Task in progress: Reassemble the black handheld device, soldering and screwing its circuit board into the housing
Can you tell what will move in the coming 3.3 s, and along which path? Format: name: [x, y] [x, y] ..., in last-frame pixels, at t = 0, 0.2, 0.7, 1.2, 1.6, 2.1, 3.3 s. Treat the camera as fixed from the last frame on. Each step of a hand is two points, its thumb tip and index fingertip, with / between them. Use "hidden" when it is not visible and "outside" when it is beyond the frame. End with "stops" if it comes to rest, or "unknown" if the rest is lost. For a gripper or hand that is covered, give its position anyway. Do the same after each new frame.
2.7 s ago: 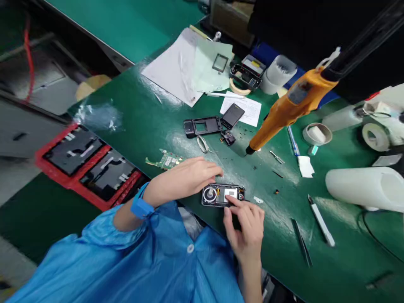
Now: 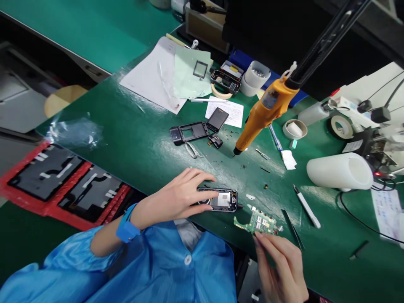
green circuit board: [263, 223] [254, 219] [239, 213] [237, 211] [231, 206] [226, 200] [222, 198]
left hand: [208, 202]/[218, 195] [212, 201]/[214, 199] [207, 197]/[210, 198] [208, 198]/[208, 201] [207, 197]/[208, 199] [207, 196]/[210, 197] [203, 211]/[212, 185]
right hand: [259, 236]/[259, 230] [251, 234]/[245, 228] [239, 229]/[229, 221] [237, 226]/[229, 219] [230, 223]/[223, 215] [226, 220]/[217, 210] [225, 218]/[213, 209]

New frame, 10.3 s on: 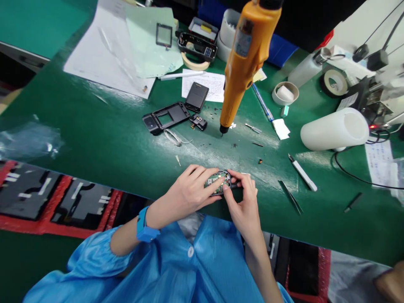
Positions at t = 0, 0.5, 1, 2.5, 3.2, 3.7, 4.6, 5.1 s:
black handheld device housing: [213, 183] [214, 188] [205, 216] [186, 207] [183, 206] [183, 209] [209, 184] [212, 177]
orange electric screwdriver: [245, 59] [245, 59] [245, 59] [245, 59] [245, 59] [245, 59] [245, 59] [251, 79]
left hand: [219, 193]/[222, 180] [220, 202]/[227, 183] [193, 196]/[212, 189] [159, 193]/[198, 188] [159, 191]/[198, 187] [152, 195]/[197, 190] [218, 196]/[224, 179] [224, 195]/[224, 173]
right hand: [226, 184]/[225, 174] [245, 189]/[245, 173] [229, 194]/[232, 178] [189, 231]/[181, 235] [183, 231]/[179, 232] [180, 231]/[183, 238] [249, 142]/[270, 128] [208, 69]/[223, 101]

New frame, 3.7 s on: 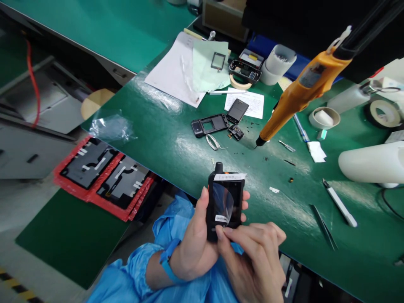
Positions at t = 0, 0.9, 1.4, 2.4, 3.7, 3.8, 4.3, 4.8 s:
black handheld device housing: [225, 205] [240, 191] [241, 185] [236, 184] [236, 184] [236, 184] [236, 184] [241, 184]
orange electric screwdriver: [302, 91] [302, 91] [314, 107] [327, 135] [328, 133] [323, 133] [369, 165] [362, 172]
left hand: [212, 186]/[239, 192] [250, 203]/[256, 189] [253, 205]/[255, 184] [223, 161]/[224, 161] [223, 162]/[223, 165] [224, 163]/[223, 166] [231, 173]/[230, 177] [246, 193]/[244, 196]
right hand: [223, 224]/[225, 231] [294, 158]/[319, 148] [274, 95]/[274, 120] [282, 111]/[264, 137] [267, 120]/[259, 142] [261, 119]/[257, 142] [397, 153]/[289, 161] outside/[293, 170]

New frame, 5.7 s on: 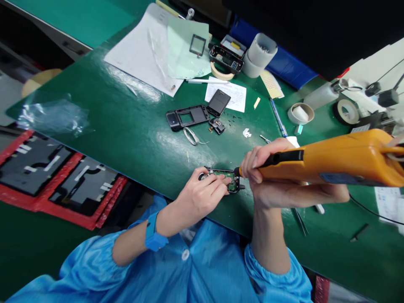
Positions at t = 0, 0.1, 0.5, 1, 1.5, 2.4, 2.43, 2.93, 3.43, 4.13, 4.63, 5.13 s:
orange electric screwdriver: [322, 162] [319, 162] [315, 163] [314, 162] [308, 160] [302, 197] [302, 196] [304, 193] [298, 203] [278, 200] [271, 206] [270, 204]
left hand: [227, 186]/[224, 191] [227, 186]/[224, 191] [227, 185]/[224, 190] [227, 186]/[223, 191] [227, 185]/[224, 189] [229, 187]/[229, 184] [229, 187]/[229, 184] [229, 186]/[228, 187] [229, 187]/[229, 184] [225, 188]/[226, 186] [224, 188]/[224, 187] [222, 187]/[226, 182]

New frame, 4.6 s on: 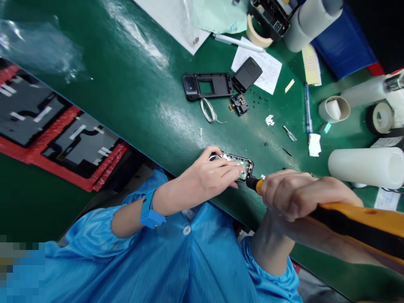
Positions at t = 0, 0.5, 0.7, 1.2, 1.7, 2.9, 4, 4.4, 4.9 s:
black handheld device housing: [234, 166] [233, 165] [233, 165] [231, 168] [231, 168] [225, 165] [223, 165] [225, 166] [227, 167]
green circuit board: [241, 169] [241, 169] [240, 169] [240, 170] [238, 170] [232, 169] [231, 168] [232, 170] [232, 174]
left hand: [239, 177]/[237, 176] [237, 176]/[241, 171] [238, 177]/[242, 172] [240, 187]/[231, 182] [236, 181]/[227, 183] [214, 175]/[203, 169] [213, 172]/[202, 170] [213, 174]/[200, 171] [212, 169]/[206, 168]

